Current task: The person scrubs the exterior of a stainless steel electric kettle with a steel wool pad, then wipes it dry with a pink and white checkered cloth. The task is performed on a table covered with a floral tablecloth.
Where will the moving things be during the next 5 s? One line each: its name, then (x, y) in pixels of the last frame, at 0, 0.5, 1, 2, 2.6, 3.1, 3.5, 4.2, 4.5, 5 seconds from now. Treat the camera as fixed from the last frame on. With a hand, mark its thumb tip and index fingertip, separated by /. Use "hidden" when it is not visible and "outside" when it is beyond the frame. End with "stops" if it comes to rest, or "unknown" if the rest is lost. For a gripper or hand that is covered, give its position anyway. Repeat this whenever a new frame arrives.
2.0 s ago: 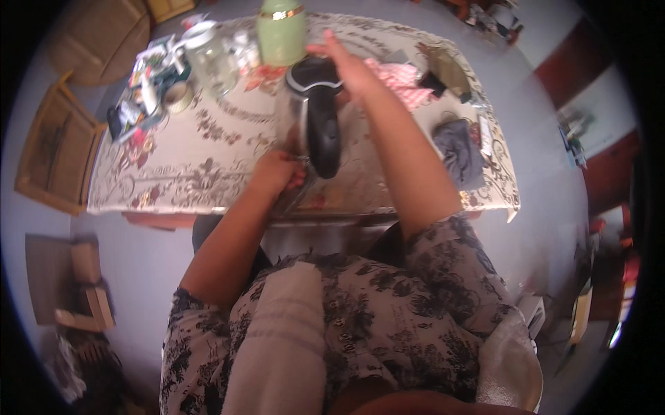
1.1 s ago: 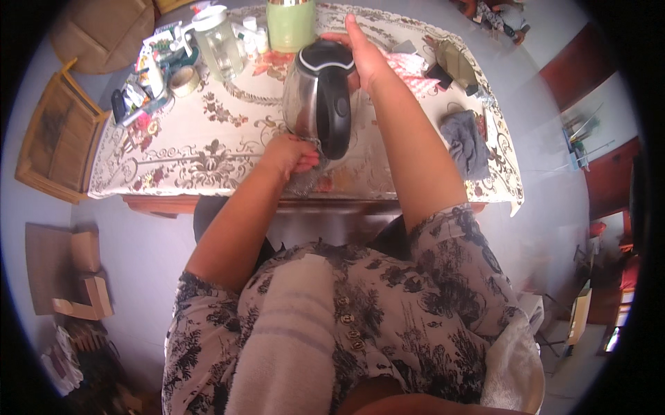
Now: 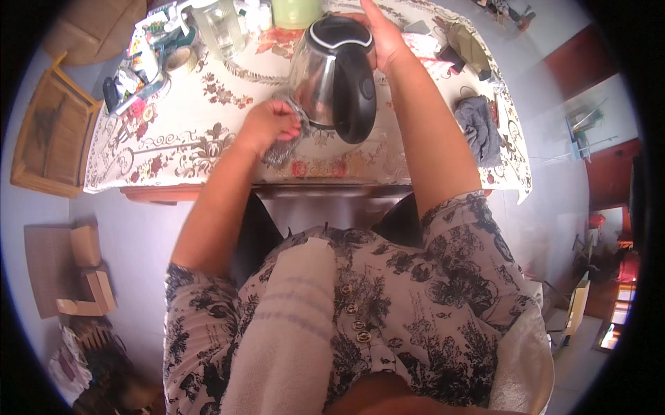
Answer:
silver steel wool scouring pad: (287, 133) (313, 132) (321, 75) (285, 114) (319, 111) (310, 121) (308, 133) (290, 94) (290, 90) (293, 117)
left hand: (297, 117)/(296, 118) (318, 122)/(315, 128) (325, 74)/(321, 79) (324, 112)/(321, 115) (322, 92)/(314, 94) (325, 127)/(314, 128) (321, 126)/(310, 127) (286, 98)/(282, 93) (299, 73)/(298, 71) (295, 109)/(290, 105)
right hand: outside/(331, 22) outside/(330, 20) outside/(335, 18) outside/(338, 21) outside/(336, 20) (360, 1)/(337, 19) outside/(338, 19) outside/(345, 19) outside/(346, 18) outside/(355, 13)

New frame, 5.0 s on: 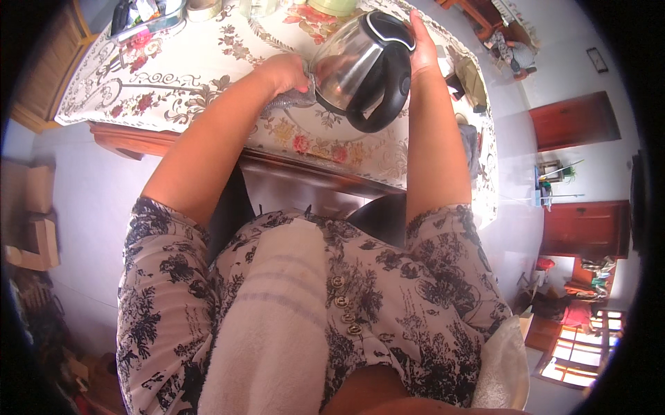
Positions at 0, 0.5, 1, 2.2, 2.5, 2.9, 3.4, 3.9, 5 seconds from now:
stainless steel electric kettle: (364, 68) (364, 64) (372, 64) (376, 61) (376, 68) (363, 58) (364, 62) (364, 63) (361, 58)
silver steel wool scouring pad: (298, 94) (326, 114) (305, 60) (412, 62) (406, 52) (408, 68) (369, 57) stops
left hand: (303, 87)/(300, 82) (333, 108)/(321, 109) (277, 47)/(286, 36) (366, 82)/(363, 79) (332, 61)/(335, 94) (314, 54)/(321, 91) (316, 56)/(323, 91) (317, 58)/(323, 92) (340, 82)/(326, 99)
right hand: (415, 12)/(392, 19) (412, 10)/(383, 19) (432, 41)/(418, 36) (395, 76)/(399, 59) (400, 63)/(403, 50) (379, 79)/(394, 65) (366, 56)/(400, 32) (373, 58)/(387, 32) (364, 57)/(388, 33)

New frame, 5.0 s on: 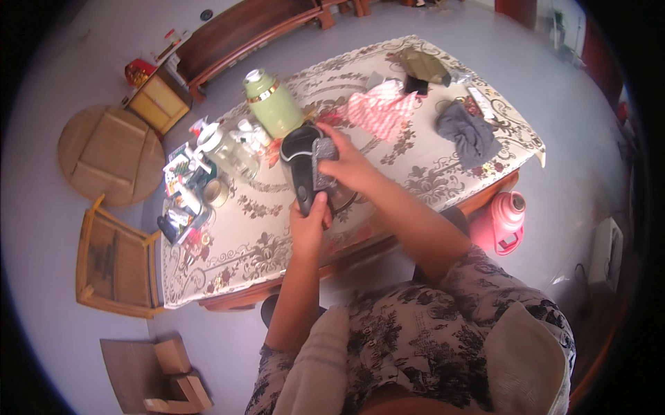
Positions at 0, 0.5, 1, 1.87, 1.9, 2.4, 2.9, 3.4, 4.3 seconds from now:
stainless steel electric kettle: (315, 169) (318, 167) (312, 172) (317, 168) (317, 169) (316, 170) (312, 171) (301, 166) (305, 174)
silver steel wool scouring pad: (324, 162) (337, 143) (326, 152) (347, 197) (347, 197) (349, 165) (331, 135) (312, 158) (288, 149)
left hand: (320, 193)/(323, 210) (327, 200)/(323, 201) (317, 194)/(317, 197) (307, 195)/(306, 195) (306, 196)/(305, 196) (303, 196)/(302, 196) (304, 190)/(289, 187) (306, 193)/(295, 186) (305, 192)/(298, 189)
right hand: (319, 164)/(319, 127) (329, 141)/(318, 127) (321, 147)/(315, 125) (343, 201)/(352, 159) (344, 200)/(349, 160) (347, 166)/(346, 152) (334, 140)/(339, 130) (313, 164)/(311, 156) (302, 154)/(289, 152)

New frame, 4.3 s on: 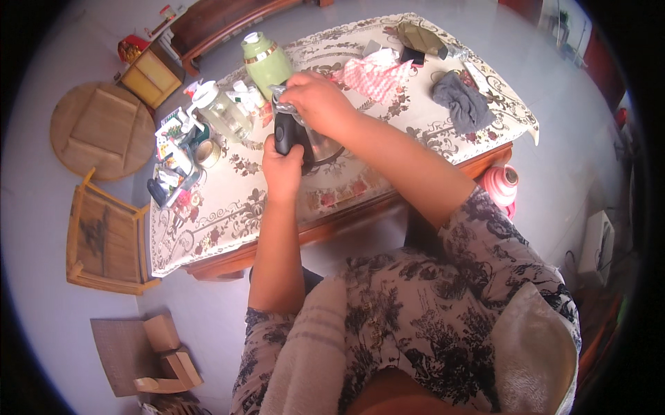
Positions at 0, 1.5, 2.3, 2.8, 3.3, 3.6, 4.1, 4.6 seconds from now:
stainless steel electric kettle: (299, 127) (306, 118) (307, 119) (304, 117) (314, 126) stops
silver steel wool scouring pad: (284, 100) (317, 134) (324, 126) (318, 161) (366, 125) (341, 111) (329, 118) (345, 145)
left hand: (298, 145)/(291, 142) (301, 142)/(292, 142) (299, 143)/(292, 142) (297, 144)/(290, 143) (281, 149)/(279, 139) (283, 150)/(282, 142) (287, 149)/(285, 142) (290, 146)/(289, 140)
right hand: (297, 105)/(285, 103) (322, 135)/(314, 123) (322, 141)/(339, 103) (321, 157)/(345, 110) (363, 122)/(365, 117) (328, 114)/(341, 91) (320, 118)/(336, 87) (334, 164)/(360, 105)

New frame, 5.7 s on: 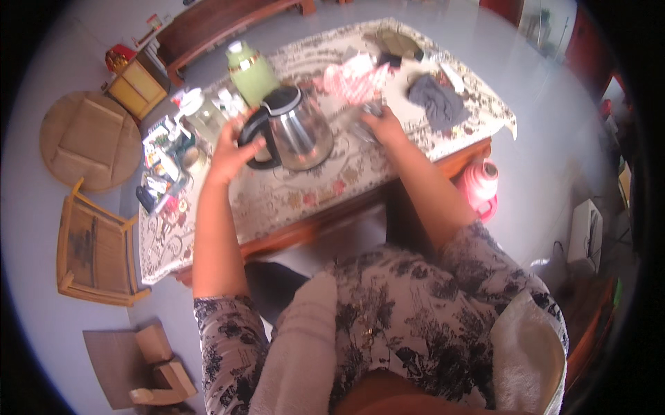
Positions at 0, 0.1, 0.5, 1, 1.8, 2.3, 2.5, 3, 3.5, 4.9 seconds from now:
silver steel wool scouring pad: (367, 121) (341, 128) (323, 152) (293, 161) (343, 114) (336, 105) (329, 103) (322, 87) (334, 86) hidden
left hand: (256, 138)/(242, 120) (247, 123)/(237, 112) (256, 97)/(253, 113) (252, 97)/(252, 113) (248, 101)/(254, 118) (250, 101)/(254, 116) (249, 101)/(255, 116) (244, 104)/(252, 115) (257, 100)/(258, 114) (263, 103)/(262, 113)
right hand: (359, 115)/(369, 108) (342, 116)/(344, 112) (328, 156)/(319, 146) (305, 180)/(293, 175) (310, 144)/(316, 131) (314, 135)/(315, 124) (304, 142)/(309, 124) (305, 100)/(299, 99) (336, 91)/(329, 82) (317, 85)/(317, 82)

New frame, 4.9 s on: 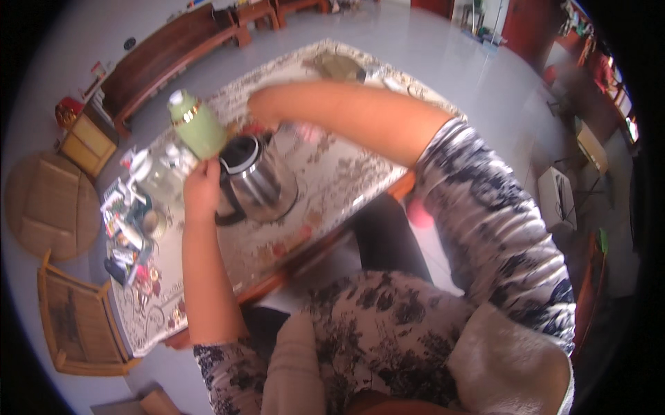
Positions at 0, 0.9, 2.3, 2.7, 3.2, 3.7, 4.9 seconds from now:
stainless steel electric kettle: (256, 179) (238, 188) (250, 177) stops
pink and white checkered cloth: (308, 131) (308, 131) (393, 233) (352, 242) (320, 315) (296, 300) (448, 47)
left hand: (217, 154)/(218, 162) (197, 162)/(198, 179) (388, 238)/(366, 182) (321, 249)/(324, 230) (334, 360)/(334, 324) (294, 328)/(290, 292) (284, 276)/(281, 263)
right hand: (269, 125)/(269, 120) (443, 32)/(474, 12) (392, 225)/(375, 222) (433, 226)/(406, 197) (570, 310)/(562, 324) (407, 208)/(371, 197) (477, 49)/(454, 34)

